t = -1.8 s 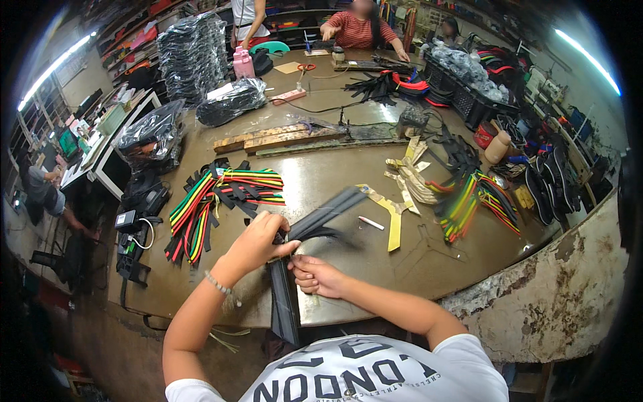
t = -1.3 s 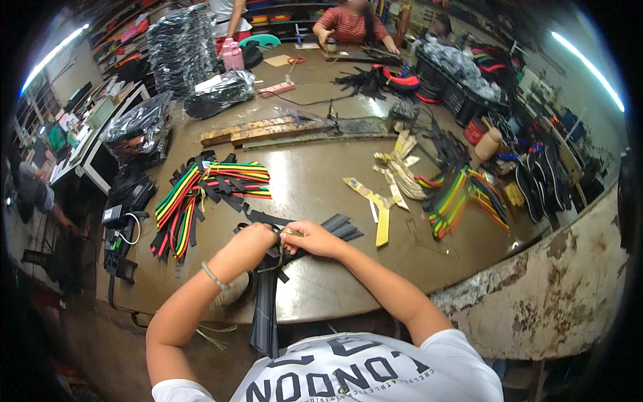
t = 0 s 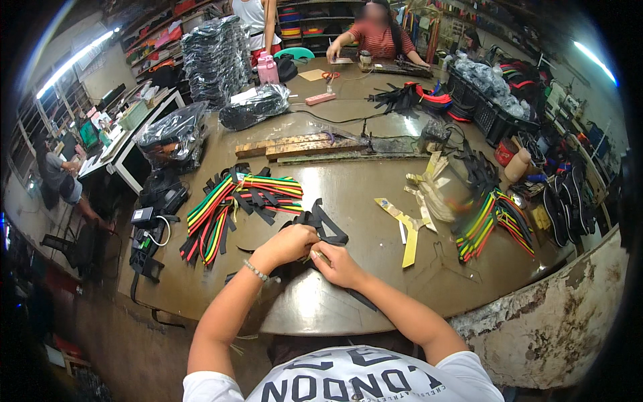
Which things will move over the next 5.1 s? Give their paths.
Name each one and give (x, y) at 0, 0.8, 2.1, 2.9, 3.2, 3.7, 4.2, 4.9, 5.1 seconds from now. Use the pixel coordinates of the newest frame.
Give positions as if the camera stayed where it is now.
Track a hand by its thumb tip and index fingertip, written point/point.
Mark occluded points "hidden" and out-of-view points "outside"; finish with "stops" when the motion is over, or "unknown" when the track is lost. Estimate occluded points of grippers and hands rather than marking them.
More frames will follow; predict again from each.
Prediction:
yellow-green tie string: (318, 253) (312, 254) (309, 250) (308, 260) (309, 258) (309, 252) (306, 265) stops
left hand: (312, 251)/(316, 244) (311, 260)/(310, 258) (312, 256)/(306, 258) (308, 261)/(312, 265) (311, 264)/(312, 263) (309, 263)/(306, 254) (301, 265)/(308, 265) (299, 277)/(290, 266) (288, 274)/(274, 253)
right hand: (312, 258)/(312, 255) (314, 248)/(312, 249) (316, 258)/(317, 252) (314, 273)/(316, 267) (314, 255)/(313, 257) (309, 251)/(309, 253) (312, 267)/(308, 260) (326, 255)/(326, 247) (374, 223)/(384, 215)

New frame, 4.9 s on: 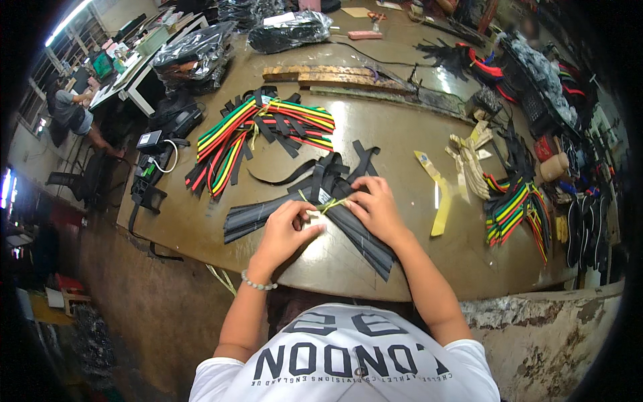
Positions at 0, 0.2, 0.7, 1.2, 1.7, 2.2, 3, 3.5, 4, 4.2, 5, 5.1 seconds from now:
black strap bundle: (323, 201) (321, 199) (256, 85) (233, 119) (226, 106) stops
yellow-green tie string: (328, 206) (326, 206) (263, 89) (229, 119) (226, 104) stops
yellow Y-shaped template: (446, 186) (446, 186) (446, 186) (438, 186) (408, 172) (408, 173) (458, 156) stops
red-yellow-green striped strap bundle: (523, 187) (523, 187) (523, 187) (523, 187) (523, 187) (523, 187) (519, 189) (558, 135) (359, 185) (362, 187) (335, 170) (340, 173)
yellow-green tie string: hidden hidden hidden hidden hidden hidden hidden (552, 140) (366, 186) (371, 184) (331, 165) (334, 169)
left hand: (316, 222)/(308, 208) (304, 217)/(293, 191) (253, 114)/(234, 94) (231, 151)/(209, 136) (248, 133)/(233, 116) (310, 173)/(311, 166) (311, 174)/(312, 168) (308, 169)/(311, 159) (258, 164)/(259, 159) (344, 193)/(347, 182) (329, 174)/(348, 187) (331, 181)/(350, 194)
right hand: (351, 203)/(352, 194) (409, 179)/(420, 172) (443, 200)/(458, 197) (433, 192)/(440, 190) (460, 174)/(461, 180) (396, 185)/(404, 174) (509, 179)/(524, 188) (537, 156)/(556, 142) (402, 214)/(412, 182) (446, 186)/(445, 166) (436, 151)/(425, 146) (407, 159)/(398, 150)

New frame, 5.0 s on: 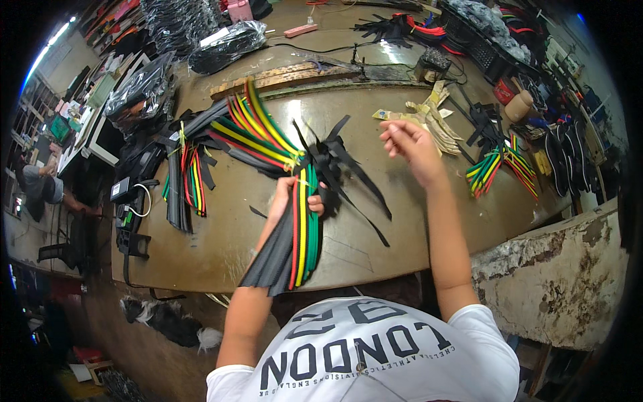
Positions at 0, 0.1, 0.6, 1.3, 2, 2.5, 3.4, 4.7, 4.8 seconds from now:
red-yellow-green striped strap bundle: (299, 168) (306, 169) (308, 171) (327, 169) (264, 124) (267, 147) stops
yellow-green tie string: (295, 164) (300, 168) (304, 169) (363, 128) (385, 112) (444, 209) (266, 301) (203, 294) (198, 293)
left hand: (296, 174)/(317, 181) (300, 180)/(322, 187) (303, 182)/(323, 192) (330, 184)/(327, 163) (272, 145)/(263, 110) (354, 214)/(350, 179) (218, 298)/(223, 288) (156, 290)/(162, 293) (154, 291)/(158, 290)
right hand: (394, 122)/(382, 120) (366, 137)/(355, 131) (311, 172)/(308, 162) (409, 86)/(402, 88) (474, 88)/(472, 86) (366, 199)/(362, 193) (299, 307)/(299, 308) (256, 304)/(246, 298) (253, 301)/(246, 293)

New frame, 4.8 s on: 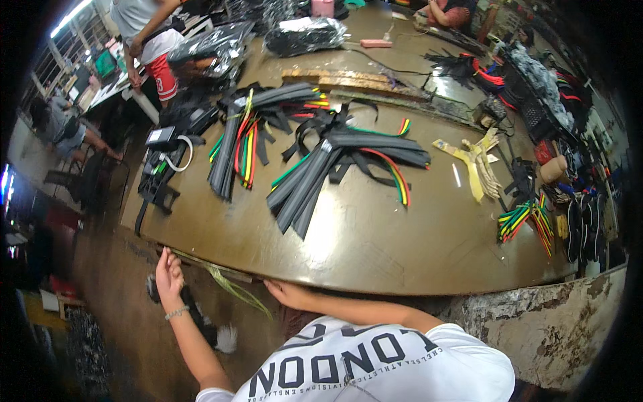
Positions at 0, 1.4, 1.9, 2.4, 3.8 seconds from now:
red-yellow-green striped strap bundle: (334, 141) (334, 141) (334, 141) (334, 141) (373, 178)
left hand: (162, 249)/(167, 250) (164, 220)/(154, 198) (505, 323)/(584, 196) (278, 281)/(281, 217) (369, 202)/(361, 173)
right hand: (265, 288)/(259, 279) (438, 146)/(427, 145) unknown

